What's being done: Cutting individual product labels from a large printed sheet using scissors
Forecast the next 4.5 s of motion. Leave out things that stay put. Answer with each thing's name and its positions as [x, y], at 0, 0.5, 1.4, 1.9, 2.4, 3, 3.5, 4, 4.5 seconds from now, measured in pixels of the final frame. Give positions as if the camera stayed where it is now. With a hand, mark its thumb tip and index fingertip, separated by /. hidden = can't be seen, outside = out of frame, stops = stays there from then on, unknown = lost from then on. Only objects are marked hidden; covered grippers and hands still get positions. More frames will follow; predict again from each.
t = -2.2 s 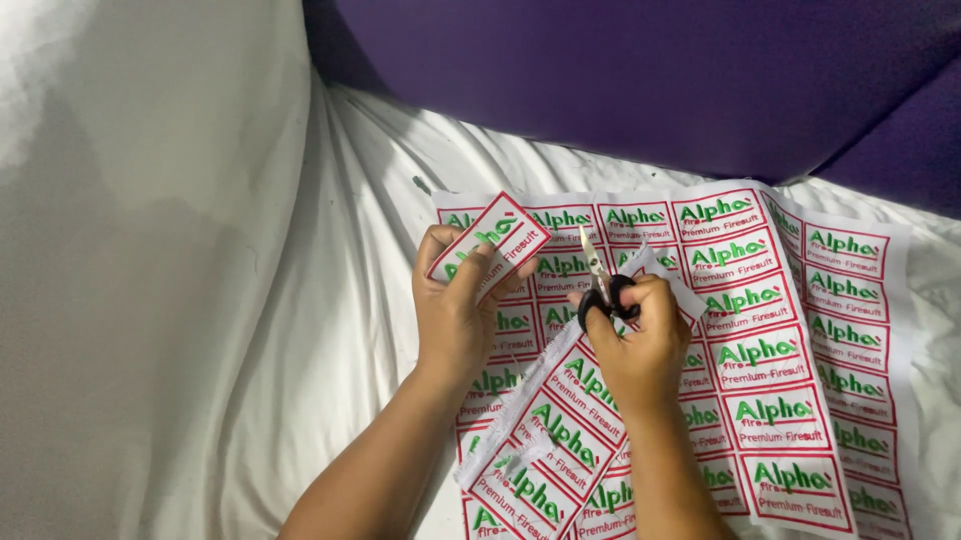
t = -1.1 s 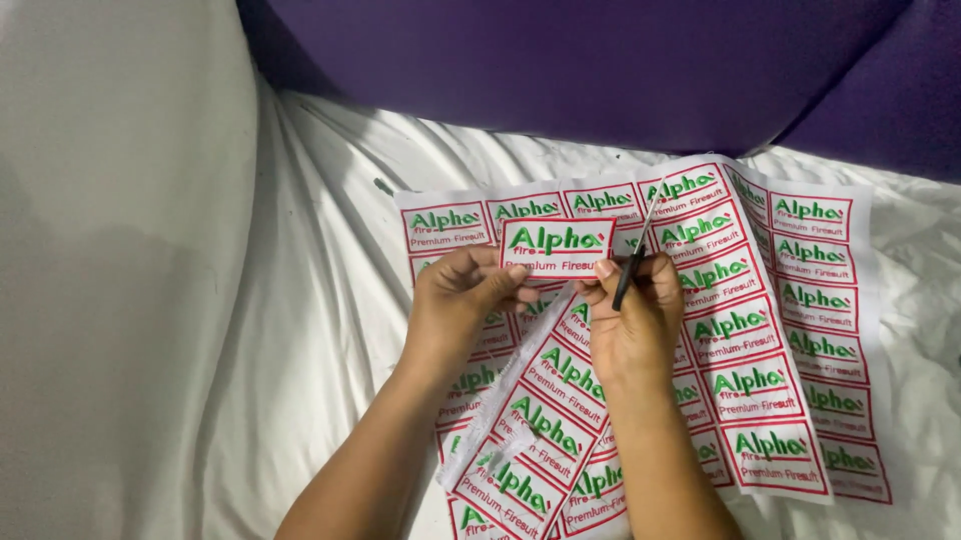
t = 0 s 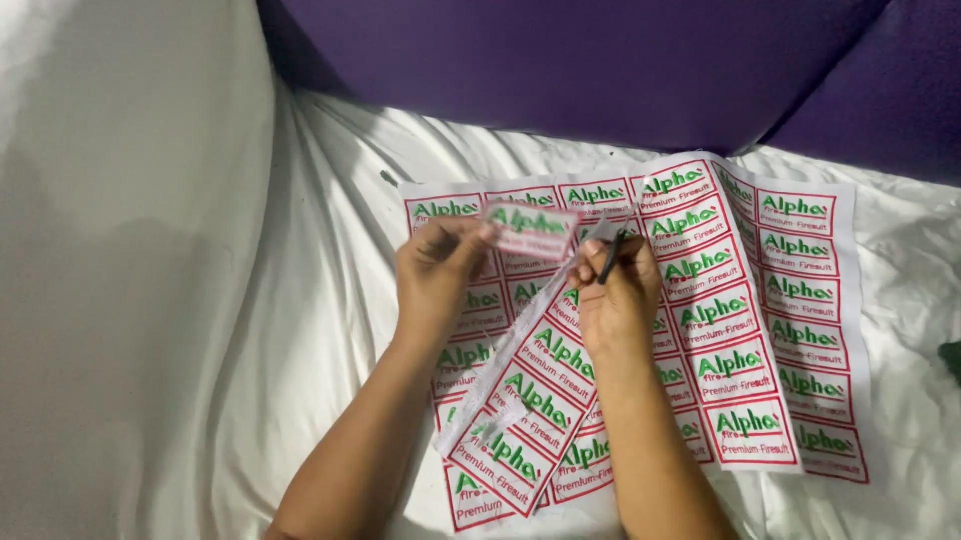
single cut Alpha label: [530, 231] [457, 182] [380, 175] [321, 210] stops
black-handled scissors: [616, 247] [668, 239] [626, 255] [656, 258] [699, 231] [619, 243] [662, 228] [706, 240] [691, 237]
strip of five Alpha labels: [547, 375] [547, 375] [547, 375] [547, 375] [553, 307] [538, 245] [569, 234] [610, 230] [606, 220]
left hand: [489, 226]/[485, 231] [420, 209]/[416, 204] [328, 209]/[327, 204] [494, 312]/[486, 283] [531, 289]/[526, 241] [509, 233]/[511, 214] [532, 274]/[543, 244] [522, 274]/[532, 225] [525, 268]/[504, 188]
right hand: [585, 238]/[609, 257] [648, 239]/[640, 245] [605, 250]/[610, 263] [640, 250]/[637, 262] [668, 243]/[681, 246] [584, 254]/[627, 234] [621, 238]/[660, 229] [665, 230]/[706, 235] [653, 231]/[691, 238]

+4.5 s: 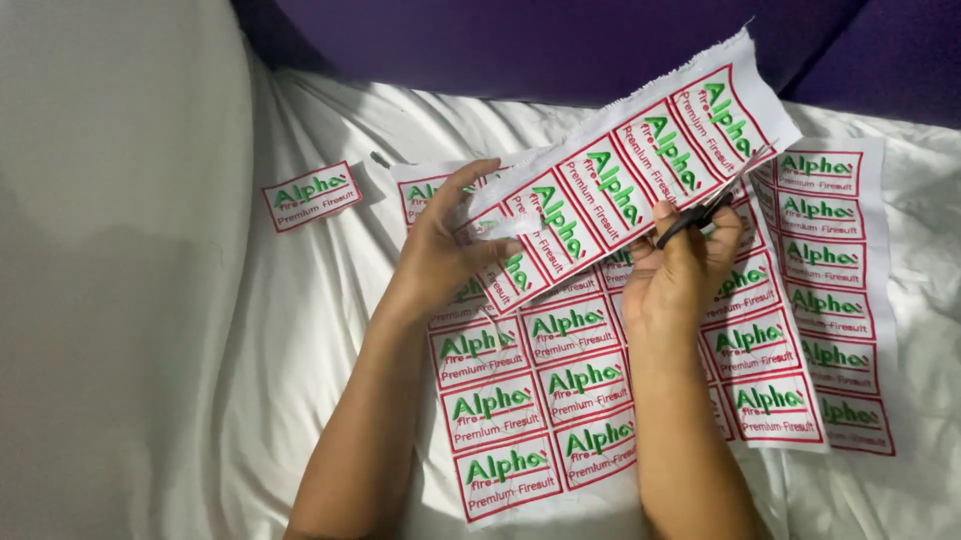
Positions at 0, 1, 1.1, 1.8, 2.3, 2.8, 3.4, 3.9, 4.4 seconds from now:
black-handled scissors: [709, 207] [710, 205] [714, 208] [729, 217] [737, 221] [559, 252] [502, 278] stops
strip of five Alpha labels: [616, 192] [605, 187] [613, 186] [636, 183] [647, 181] [531, 157] [510, 153] [519, 155] [520, 155]
left hand: [529, 249]/[503, 163] [456, 184]/[462, 183] [446, 180]/[456, 180] [445, 178]/[460, 199] [542, 258]/[534, 219] [471, 205]/[451, 186] [452, 193]/[435, 176] [464, 203]/[446, 183] [465, 206]/[449, 186]
right hand: [667, 203]/[709, 208] [662, 205]/[705, 207] [670, 205]/[715, 208] [689, 198]/[733, 201] [703, 206]/[733, 213] [548, 266]/[550, 278] [498, 289]/[497, 313] [497, 286]/[498, 307] [490, 287]/[497, 301]

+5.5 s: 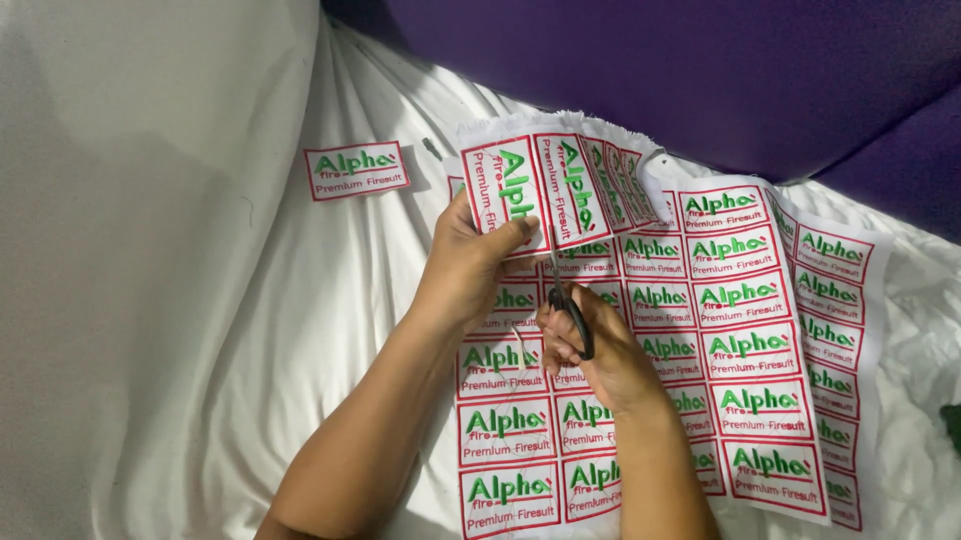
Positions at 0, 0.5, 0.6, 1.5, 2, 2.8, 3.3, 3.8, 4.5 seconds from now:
strip of five Alpha labels: [590, 180] [590, 180] [591, 179] [590, 180] [589, 180] [597, 183] [605, 186] [594, 188] [602, 195]
right hand: [550, 316]/[546, 320] [551, 315]/[549, 321] [550, 315]/[552, 324] [549, 313]/[562, 328] stops

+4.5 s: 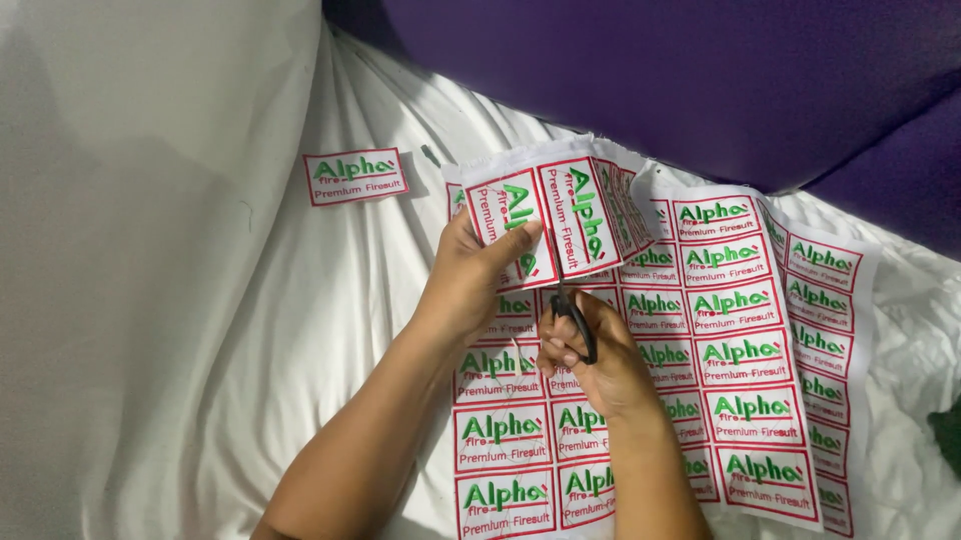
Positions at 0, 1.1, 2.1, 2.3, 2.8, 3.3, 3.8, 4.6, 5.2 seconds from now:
strip of five Alpha labels: [599, 204] [610, 213] [591, 216] [601, 222] [606, 226] [605, 225] [612, 231] [617, 233] [607, 238]

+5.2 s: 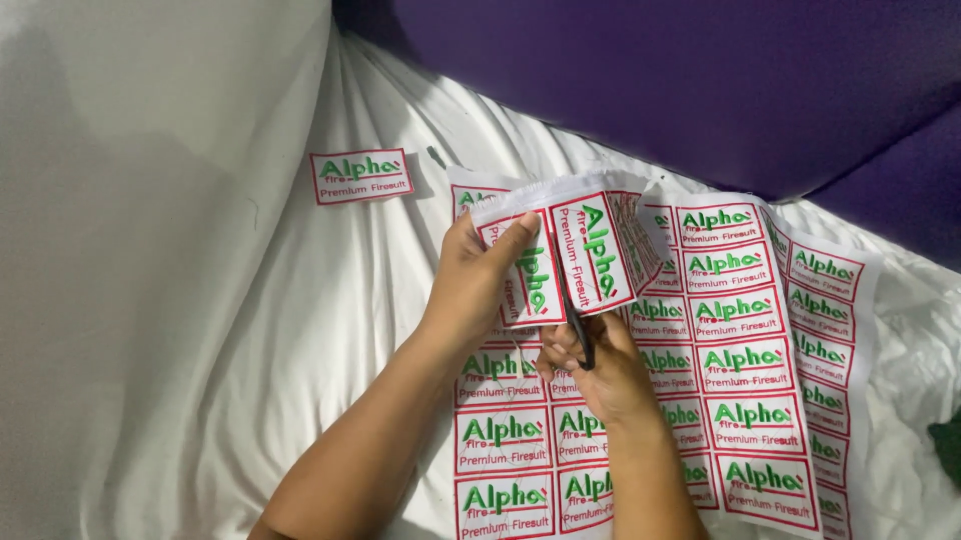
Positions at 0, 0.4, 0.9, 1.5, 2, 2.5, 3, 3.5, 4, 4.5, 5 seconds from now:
strip of five Alpha labels: [611, 241] [620, 247] [618, 246] [623, 251] [622, 250] [625, 253] [624, 254] [625, 258] stops
left hand: [537, 218]/[534, 217] [544, 221]/[542, 223] [544, 220]/[541, 226] [545, 227]/[544, 230] [545, 232]/[547, 232] [545, 235]/[548, 233] [550, 230]/[551, 226] [555, 236]/[556, 229] [551, 239]/[551, 233] [558, 245]/[557, 241] [560, 244]/[556, 243]
right hand: [557, 333]/[559, 332] [565, 337]/[565, 318] [560, 338]/[560, 314] [566, 339]/[568, 298] [564, 337]/[571, 300] [568, 333]/[567, 316] [567, 334]/[564, 309] [572, 332]/[568, 305] [567, 335]/[567, 302] [569, 328]/[567, 302] [570, 334]/[569, 317]

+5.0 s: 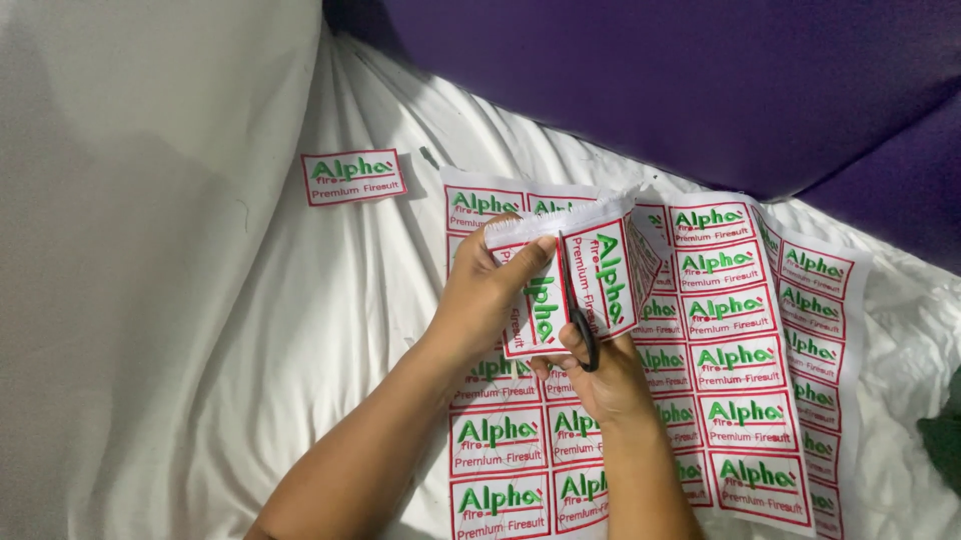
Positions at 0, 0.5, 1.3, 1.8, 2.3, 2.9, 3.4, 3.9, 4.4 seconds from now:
right hand: [564, 335]/[564, 318] [555, 317]/[560, 275] [563, 327]/[564, 296] [565, 332]/[569, 296] [569, 324]/[565, 312] [549, 314]/[554, 309] [554, 322]/[559, 320] [557, 323]/[557, 316] [554, 317]/[558, 311]

